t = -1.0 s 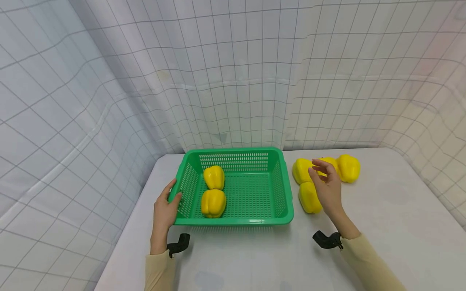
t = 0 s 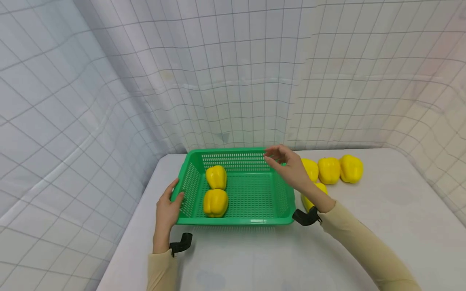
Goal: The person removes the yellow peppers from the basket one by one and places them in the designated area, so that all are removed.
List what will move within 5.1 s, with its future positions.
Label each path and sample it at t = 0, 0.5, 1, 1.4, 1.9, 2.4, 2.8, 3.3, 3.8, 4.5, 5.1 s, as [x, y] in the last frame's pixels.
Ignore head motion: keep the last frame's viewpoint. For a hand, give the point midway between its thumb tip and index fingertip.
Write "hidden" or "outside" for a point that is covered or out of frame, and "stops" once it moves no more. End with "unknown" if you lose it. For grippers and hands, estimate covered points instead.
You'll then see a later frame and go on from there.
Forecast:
right hand: [258, 155] [240, 158] [226, 169] [219, 176] [212, 181] [207, 185] [205, 188] [205, 193] [204, 195] stops

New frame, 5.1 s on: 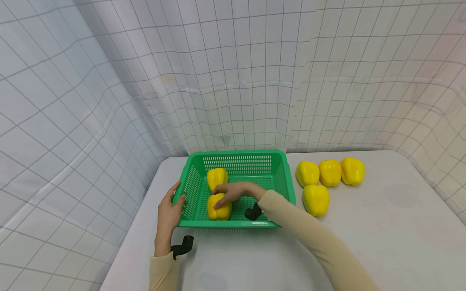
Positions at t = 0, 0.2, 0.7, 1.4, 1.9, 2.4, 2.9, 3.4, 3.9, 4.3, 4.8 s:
yellow bell pepper: [219, 207] [220, 207] [222, 207] [227, 205] [230, 203] [231, 199] [231, 194] [230, 188] [230, 187] [234, 186] [239, 179]
right hand: [206, 200] [207, 201] [211, 201] [215, 198] [217, 196] [219, 193] [219, 189] [219, 183] [220, 182] [223, 180] [230, 173]

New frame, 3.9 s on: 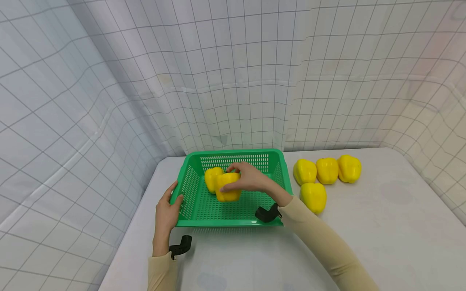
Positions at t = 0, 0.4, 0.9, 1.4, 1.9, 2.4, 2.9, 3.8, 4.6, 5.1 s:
yellow bell pepper: [228, 187] [231, 185] [236, 178] [246, 177] [264, 176] [280, 176] [304, 174] [333, 173] [341, 180] [342, 183]
right hand: [217, 181] [221, 179] [227, 172] [239, 167] [259, 167] [276, 166] [300, 164] [331, 164] [338, 171] [340, 174]

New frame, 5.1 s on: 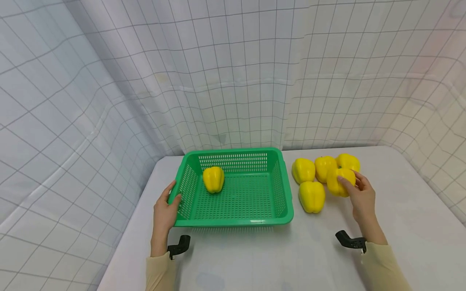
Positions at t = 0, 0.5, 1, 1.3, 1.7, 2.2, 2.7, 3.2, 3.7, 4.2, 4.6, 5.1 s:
yellow bell pepper: [341, 182] [340, 186] [338, 190] [337, 192] stops
right hand: [338, 173] [338, 177] [337, 180] [335, 183] stops

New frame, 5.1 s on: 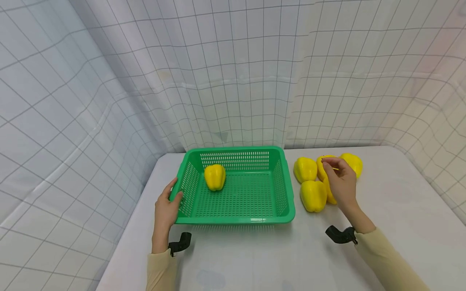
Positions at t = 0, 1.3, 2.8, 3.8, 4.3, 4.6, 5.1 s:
right hand: [316, 161] [242, 158] [206, 168] [202, 173] [203, 175] [205, 176] [206, 178]

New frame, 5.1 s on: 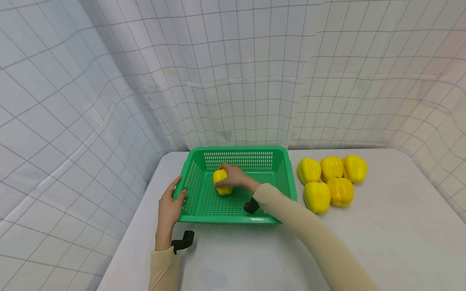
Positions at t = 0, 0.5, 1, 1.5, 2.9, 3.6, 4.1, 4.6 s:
yellow bell pepper: [223, 182] [227, 183] [230, 180] [229, 174] [259, 163] [305, 163] [339, 172] [362, 178]
right hand: [210, 177] [213, 178] [216, 176] [216, 170] [251, 157] [300, 155] [335, 163] [358, 171]

